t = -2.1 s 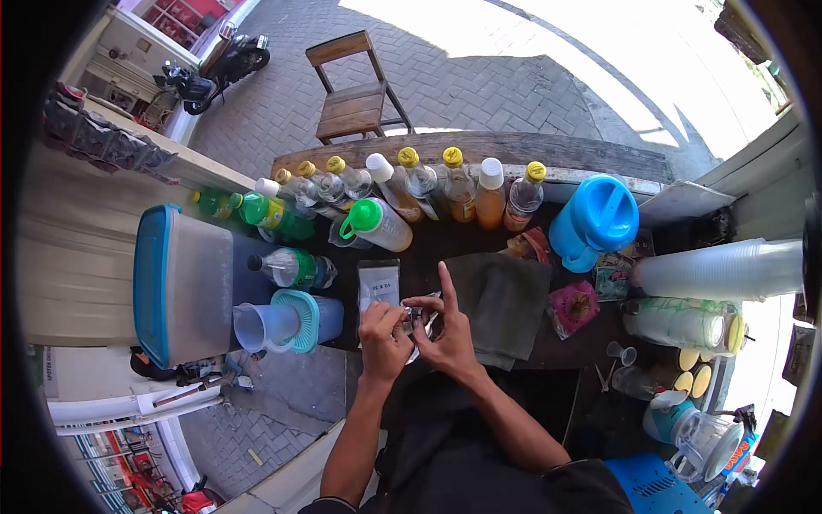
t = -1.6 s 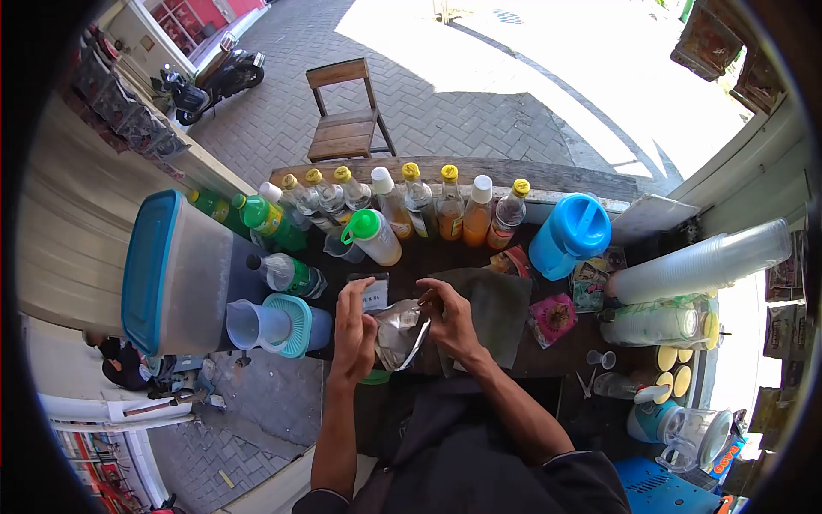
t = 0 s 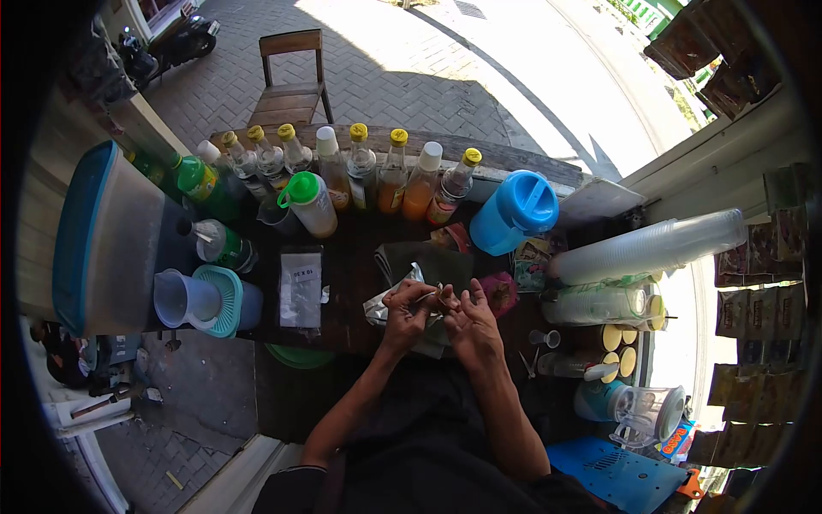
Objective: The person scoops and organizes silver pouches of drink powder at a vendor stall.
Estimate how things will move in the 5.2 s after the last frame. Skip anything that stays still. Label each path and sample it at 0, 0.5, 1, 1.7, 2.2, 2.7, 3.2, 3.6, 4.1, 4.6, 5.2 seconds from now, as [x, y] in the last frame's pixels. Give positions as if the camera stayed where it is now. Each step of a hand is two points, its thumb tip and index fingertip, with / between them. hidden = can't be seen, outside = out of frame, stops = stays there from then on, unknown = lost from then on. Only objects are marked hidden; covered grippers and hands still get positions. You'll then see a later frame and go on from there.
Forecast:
silver foil pouch with tied corner: [388, 302] [393, 303] [382, 304] [420, 303] [400, 294] [401, 295] [396, 298] [395, 304] [389, 303] [399, 314] [415, 304]
left hand: [437, 299]/[440, 294] [449, 319]/[448, 320] [427, 288]/[431, 295] [424, 290]/[428, 299] [447, 309]/[445, 306] [431, 314]/[431, 312] [444, 327]/[444, 322] [448, 323]/[453, 313] [429, 312]/[428, 305] [421, 316]/[424, 304] [416, 278]/[422, 265]
right hand: [465, 293]/[467, 280] [450, 304]/[449, 266] [429, 312]/[439, 294] [461, 289]/[444, 305] [441, 328]/[451, 315] [445, 299]/[450, 287] [456, 331]/[456, 314] [441, 315]/[449, 292] [433, 325]/[439, 306] [425, 318]/[428, 304] [411, 335]/[428, 296]

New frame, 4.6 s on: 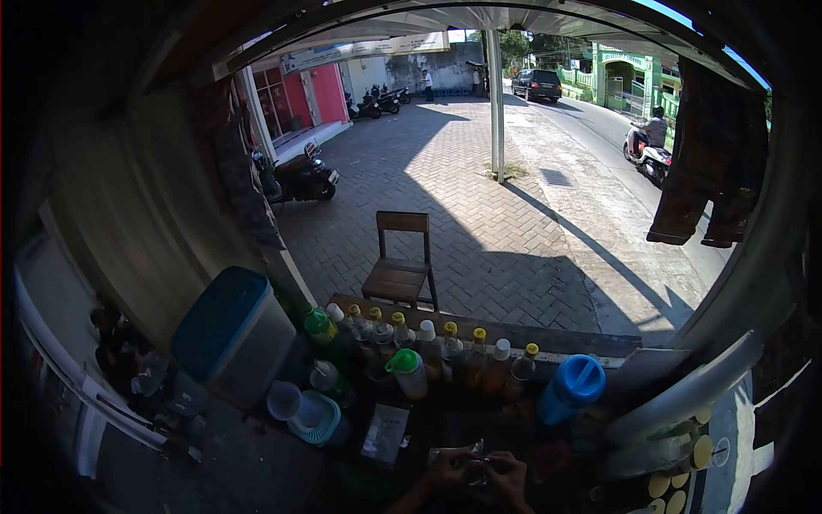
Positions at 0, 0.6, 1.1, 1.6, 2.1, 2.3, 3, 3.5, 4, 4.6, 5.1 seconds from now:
silver foil pouch with tied corner: [460, 460] [477, 455] [469, 453] [448, 472] [455, 459] [460, 455] [438, 443] [245, 502] hidden hidden hidden
left hand: [477, 464]/[481, 455] [478, 436]/[484, 427] [471, 438]/[468, 420] [404, 429]/[421, 430] [395, 420]/[396, 417] [439, 422]/[405, 392] [422, 441]/[384, 396] outside unknown
right hand: [480, 466]/[485, 456] [467, 479]/[488, 452] [463, 478]/[469, 462] [475, 504]/[465, 486] [478, 497]/[481, 479] [482, 494]/[488, 473] [473, 486]/[474, 457] outside/[304, 504] unknown

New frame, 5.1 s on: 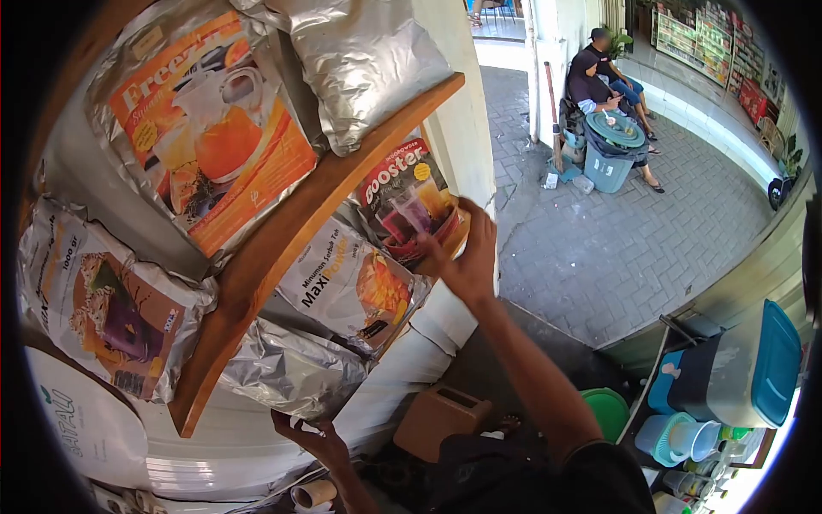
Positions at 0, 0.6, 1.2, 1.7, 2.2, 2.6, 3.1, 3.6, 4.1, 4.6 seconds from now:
silver foil Booster powder pouch: [408, 203] [408, 194] [601, 310] [624, 500] outside outside outside outside outside outside
red and black Booster label: [411, 206] [410, 201] [595, 340] [602, 509] outside outside outside outside outside outside
left hand: [316, 417]/[276, 410] [403, 456]/[406, 454] [519, 409]/[510, 376] [564, 513]/[588, 497] outside outside outside outside outside outside
right hand: [420, 240]/[461, 203] [422, 210]/[428, 193] [599, 355]/[601, 347] outside outside outside outside outside outside outside

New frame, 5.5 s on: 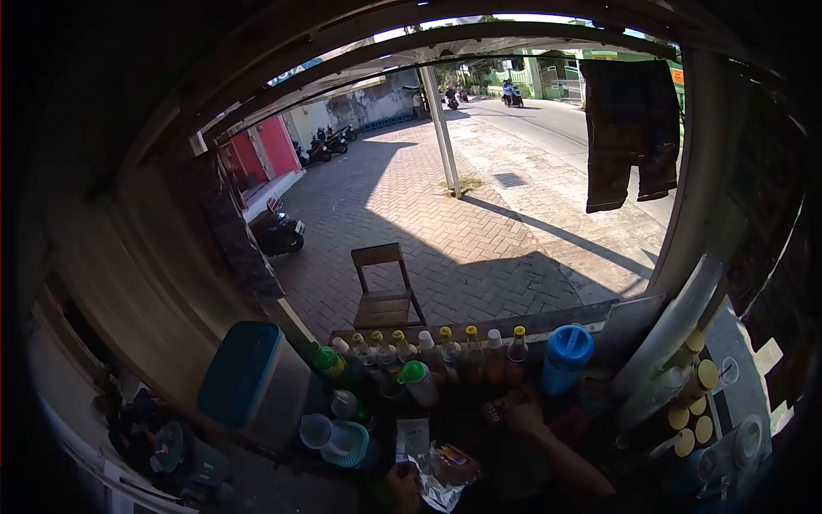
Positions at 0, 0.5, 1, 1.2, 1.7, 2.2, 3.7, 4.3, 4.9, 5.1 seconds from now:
silver foil Booster powder pouch: [443, 478] [445, 479] [475, 456] [461, 456] [429, 477] [431, 482] [433, 481] [441, 470] [437, 478] [441, 480]
red and black Booster label: [455, 461] [454, 462] [473, 448] [481, 442] [437, 468] [438, 474] [442, 471] [452, 458] [448, 470] [445, 472]
grey-green cloth: [514, 409] [509, 423] [542, 447] [539, 433] [500, 454] [499, 454] [470, 448] [511, 469] [540, 455] [546, 453]
left hand: [414, 466]/[412, 465] [413, 463]/[408, 466] [457, 435]/[455, 442] [438, 441]/[438, 447] [395, 474]/[392, 479] [403, 489]/[390, 489] [420, 481]/[416, 488] [418, 468]/[413, 474] [409, 474]/[389, 469] [423, 471]/[414, 464]
right hand: [509, 416]/[513, 413] [532, 438]/[531, 416] [561, 420]/[568, 418] [526, 439]/[534, 429] [501, 480]/[503, 461] [500, 478]/[506, 455] [479, 465]/[468, 447] [514, 451]/[527, 433] [537, 458]/[551, 438] [545, 459]/[559, 439]

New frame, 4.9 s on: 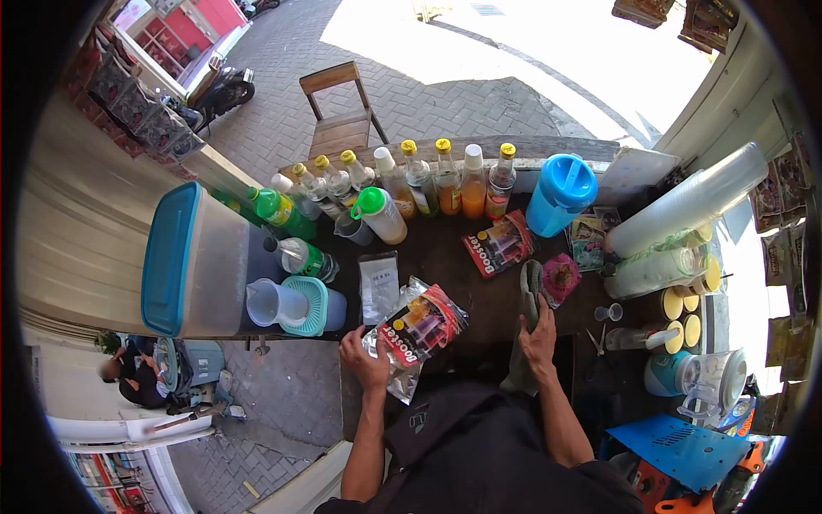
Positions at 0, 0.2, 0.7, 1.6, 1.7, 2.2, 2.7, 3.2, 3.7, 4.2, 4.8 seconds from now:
silver foil Booster powder pouch: [411, 339] [416, 340] [426, 340] [404, 332] [404, 330] [418, 303] [426, 310] [441, 317] [441, 346] [456, 263] [404, 275]
red and black Booster label: [423, 325] [420, 326] [500, 264] [523, 277] stops
grey-green cloth: [528, 315] [536, 315] [575, 348] [470, 324] [435, 330] [469, 290] [413, 265] [434, 299] [481, 344] [500, 349] [461, 323]
left hand: [378, 336]/[356, 332] [395, 329]/[384, 320] [473, 254]/[469, 252] [366, 347]/[371, 360] [370, 328]/[378, 341] [399, 266]/[404, 285] [387, 242]/[400, 256] [409, 265]/[416, 283] [446, 274]/[464, 288] [376, 231]/[431, 232] [410, 308]/[436, 306]
right hand: [524, 318]/[541, 294] [535, 322]/[552, 299] [574, 350]/[594, 335] [477, 338]/[477, 311] [447, 347]/[442, 314] [470, 319]/[479, 281] [432, 313]/[443, 262] [455, 330]/[460, 292] [497, 318]/[481, 310] [524, 318]/[500, 304] [475, 355]/[470, 314]

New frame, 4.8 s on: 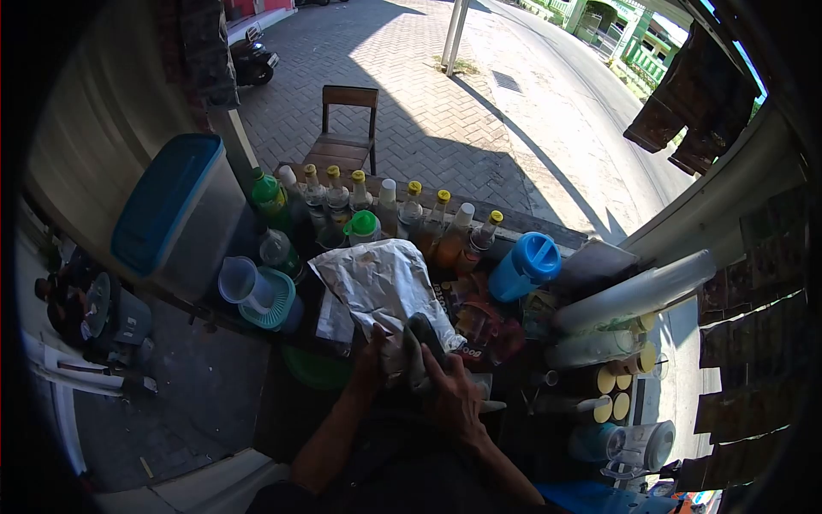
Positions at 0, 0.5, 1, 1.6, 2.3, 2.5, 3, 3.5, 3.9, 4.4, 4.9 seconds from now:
silver foil Booster powder pouch: [383, 296] [412, 332] [414, 349] [429, 332] [408, 315] [406, 317] [403, 317] [405, 323] [409, 308] stops
grey-green cloth: [425, 350] [440, 349] [475, 327] [413, 364] [421, 348] [417, 350] [411, 351] [414, 308] [428, 359] [405, 385] [417, 353]
left hand: [377, 328]/[399, 334] [385, 349]/[401, 351] [383, 358]/[403, 362] [403, 400]/[408, 353] [387, 327]/[404, 336] [384, 323]/[390, 327] [352, 306]/[360, 311] [385, 276]/[387, 276] [388, 274]/[389, 278] [382, 272]/[384, 277] [387, 272]/[381, 283]
right hand: [431, 381]/[436, 343] [462, 375]/[457, 342] [477, 345]/[479, 319] [426, 367]/[400, 349] [415, 372]/[428, 343] [408, 377]/[418, 349] [406, 377]/[413, 352] [395, 304]/[392, 279] [373, 359]/[374, 355] [373, 385]/[369, 378] [421, 363]/[426, 333]

